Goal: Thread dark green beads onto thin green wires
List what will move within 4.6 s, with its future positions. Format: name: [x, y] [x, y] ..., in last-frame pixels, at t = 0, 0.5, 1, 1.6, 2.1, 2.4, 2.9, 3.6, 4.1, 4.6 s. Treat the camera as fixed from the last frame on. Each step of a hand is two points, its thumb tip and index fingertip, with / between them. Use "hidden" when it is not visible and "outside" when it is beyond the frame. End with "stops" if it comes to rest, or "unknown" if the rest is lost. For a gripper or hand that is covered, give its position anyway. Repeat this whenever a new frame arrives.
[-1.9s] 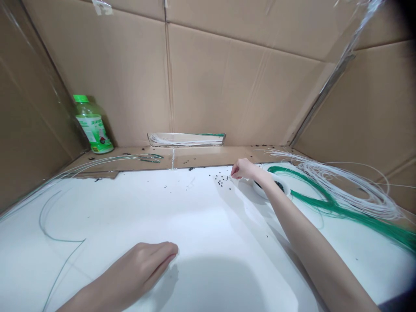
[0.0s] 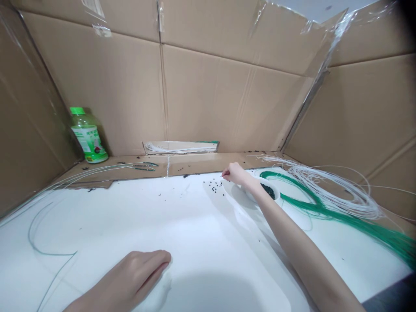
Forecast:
right hand: [221, 177]/[223, 177] [215, 179]/[217, 178] [213, 174]/[214, 173] [223, 182]/[225, 182] [220, 195]/[223, 194] [224, 186]/[225, 185] [219, 180]/[220, 179] stops

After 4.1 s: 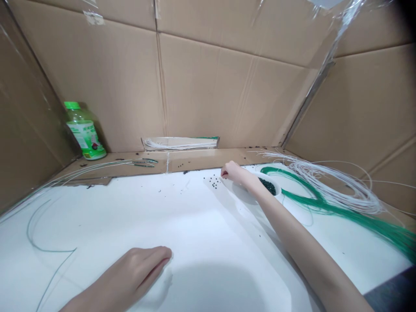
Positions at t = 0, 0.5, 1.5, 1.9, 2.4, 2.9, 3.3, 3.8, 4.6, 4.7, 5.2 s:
right hand: [219, 178]/[221, 177] [221, 179]/[222, 177] [214, 186]/[216, 184] [216, 184]/[218, 182] [215, 189]/[216, 187] [212, 188]/[214, 185] [213, 186]/[214, 183] [219, 180]/[220, 178] [212, 185]/[214, 181] stops

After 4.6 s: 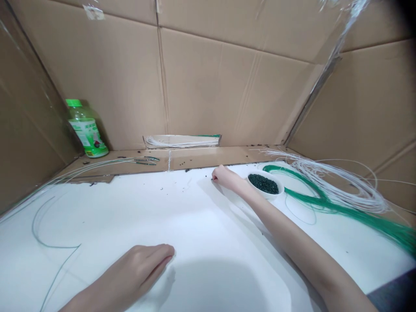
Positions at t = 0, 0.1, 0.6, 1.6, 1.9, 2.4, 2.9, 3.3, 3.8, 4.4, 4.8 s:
thin green wire: [80, 245] [80, 246] [79, 245] [77, 246] [76, 248] [68, 254] [62, 256] [61, 256] [54, 261] [62, 257] [63, 256]
dark green bead: hidden hidden hidden hidden hidden hidden hidden hidden [182, 223] [176, 240] [175, 242]
left hand: [166, 258]/[172, 264] [166, 258]/[172, 265] [165, 258]/[170, 265] [165, 258]/[163, 272] [167, 250]/[166, 266] [165, 225]/[162, 236] [165, 224]/[162, 234] [164, 225]/[162, 234] [168, 234]/[166, 245] [170, 245]/[165, 260] [171, 244]/[164, 260]
right hand: [214, 183]/[215, 179] [215, 182]/[217, 178] [214, 180]/[216, 176] [204, 169]/[206, 167] [253, 161]/[248, 163] [268, 177]/[261, 178] [211, 174]/[213, 172] [202, 174]/[204, 172] [180, 224]/[183, 224] [175, 240]/[178, 238] [174, 241]/[177, 239]

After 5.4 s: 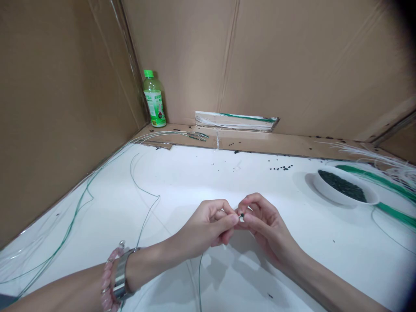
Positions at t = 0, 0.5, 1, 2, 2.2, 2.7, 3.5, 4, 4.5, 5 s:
dark green bead: [242, 215] [241, 217] [241, 221] [239, 227] [239, 227] [240, 222] [243, 220] [242, 220] [239, 216] [240, 216]
left hand: [241, 214]/[233, 226] [241, 217]/[233, 229] [241, 219]/[233, 229] [233, 228]/[230, 236] [233, 231]/[228, 240] [239, 224]/[235, 233] [239, 221]/[234, 232] [239, 221]/[236, 232] [237, 215]/[234, 223] [236, 214]/[234, 222]
right hand: [244, 213]/[244, 207] [245, 219]/[243, 209] [244, 219]/[241, 208] [246, 231]/[235, 218] [245, 232]/[233, 216] [248, 224]/[243, 218] [245, 222]/[244, 211] [244, 222]/[245, 213] [240, 220]/[240, 218] [242, 217]/[242, 219]

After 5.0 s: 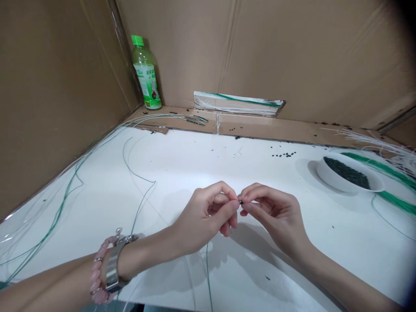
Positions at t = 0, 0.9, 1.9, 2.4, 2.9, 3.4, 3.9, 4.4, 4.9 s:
thin green wire: [155, 182] [155, 183] [156, 183] [153, 185] [154, 186] [134, 183] [169, 202] [168, 198] [170, 193]
dark green bead: [241, 203] [242, 207] [244, 208] [253, 195] [256, 199] [259, 204] [261, 209] [260, 211] [252, 199]
left hand: [238, 201]/[235, 209] [241, 209]/[236, 215] [250, 218]/[234, 206] [257, 196]/[247, 210] [274, 202]/[255, 200] [272, 183]/[264, 187] [266, 206]/[258, 215] [251, 203]/[249, 212] [247, 198]/[243, 209]
right hand: [244, 204]/[244, 206] [245, 208]/[244, 212] [245, 206]/[248, 208] [256, 194]/[254, 193] outside [311, 196]/[304, 190] [278, 215]/[263, 220] [266, 216]/[259, 212] [282, 212]/[276, 210]

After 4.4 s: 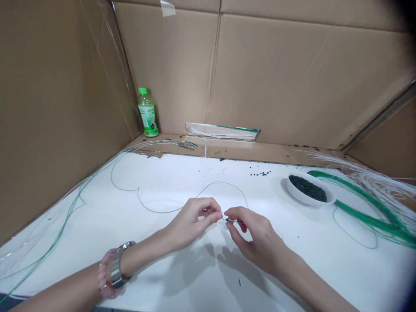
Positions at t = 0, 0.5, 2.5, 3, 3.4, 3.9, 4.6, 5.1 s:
thin green wire: [156, 211] [158, 207] hidden [159, 200] [177, 193] [191, 197] [185, 191] [182, 189]
dark green bead: [228, 220] [222, 211] hidden [254, 205] [266, 215] [272, 216] [275, 223] [250, 224]
right hand: [232, 224]/[226, 221] [244, 221]/[240, 220] [200, 118]/[190, 125] [332, 201]/[309, 185] [275, 222]/[272, 229] [276, 216]/[275, 222] [287, 222]/[287, 227] [264, 231]/[260, 236]

